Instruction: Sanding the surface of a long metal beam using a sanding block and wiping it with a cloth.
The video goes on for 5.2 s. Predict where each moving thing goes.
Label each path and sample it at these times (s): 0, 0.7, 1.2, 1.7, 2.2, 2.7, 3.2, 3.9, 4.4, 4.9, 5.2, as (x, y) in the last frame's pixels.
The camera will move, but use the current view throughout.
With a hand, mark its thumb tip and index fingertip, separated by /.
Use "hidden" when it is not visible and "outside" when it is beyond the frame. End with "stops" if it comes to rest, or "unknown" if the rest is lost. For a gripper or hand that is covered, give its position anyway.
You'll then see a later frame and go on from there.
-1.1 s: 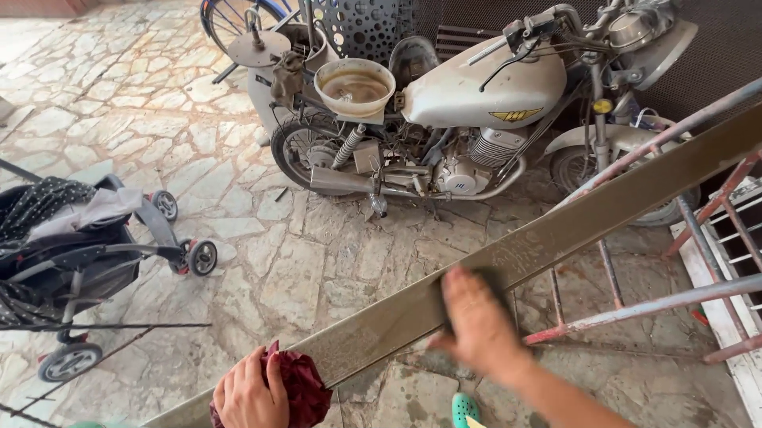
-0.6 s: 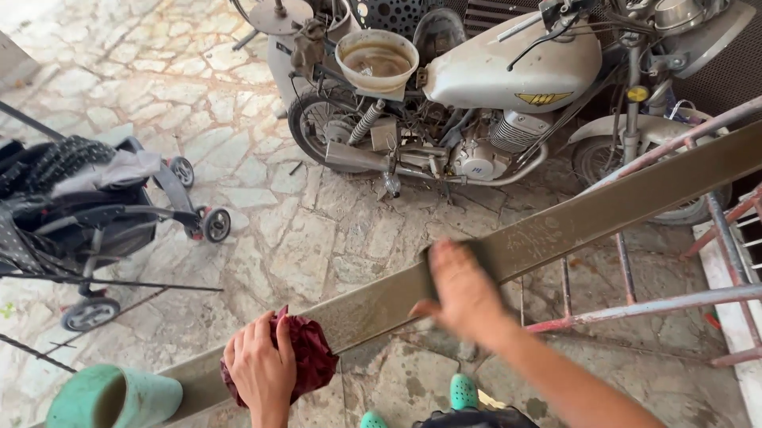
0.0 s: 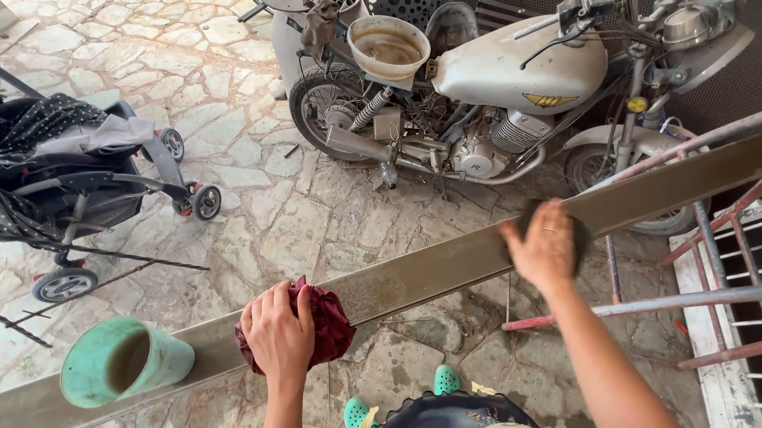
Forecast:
dark sanding pad: (551, 238) (395, 307) (460, 276) (504, 239) (520, 224) (492, 228) (457, 240) (546, 228) (532, 226) (514, 237) (637, 214)
left hand: (305, 288)/(290, 284) (305, 288)/(291, 283) (305, 289)/(290, 282) (303, 288)/(290, 282) (302, 289)/(289, 284) (304, 288)/(290, 285) (303, 286)/(290, 282) (303, 286)/(290, 283) (305, 284)/(290, 284) (310, 300)/(267, 283) (299, 291)/(272, 283)
right hand: (488, 230)/(534, 203) (358, 351)/(371, 272) (407, 311)/(426, 249) (440, 248)/(477, 204) (454, 225)/(498, 188) (438, 244)/(471, 195) (405, 260)/(440, 207) (478, 226)/(518, 191) (469, 239)/(504, 192) (467, 265)/(490, 209) (579, 216)/(610, 182)

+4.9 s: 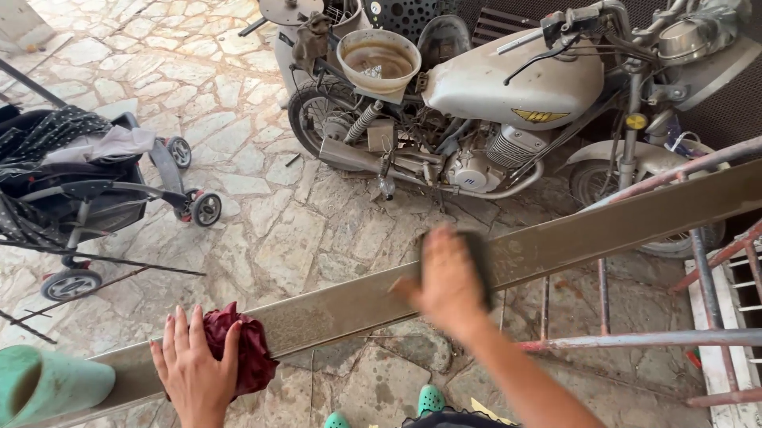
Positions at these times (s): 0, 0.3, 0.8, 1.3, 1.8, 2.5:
dark sanding pad: (455, 271) (587, 251) (535, 240) (439, 302) (432, 309) (534, 262)
right hand: (404, 299)/(432, 240) (524, 250)/(562, 214) (483, 245)/(514, 202) (391, 328)/(420, 260) (382, 321)/(418, 261) (460, 244)/(509, 216)

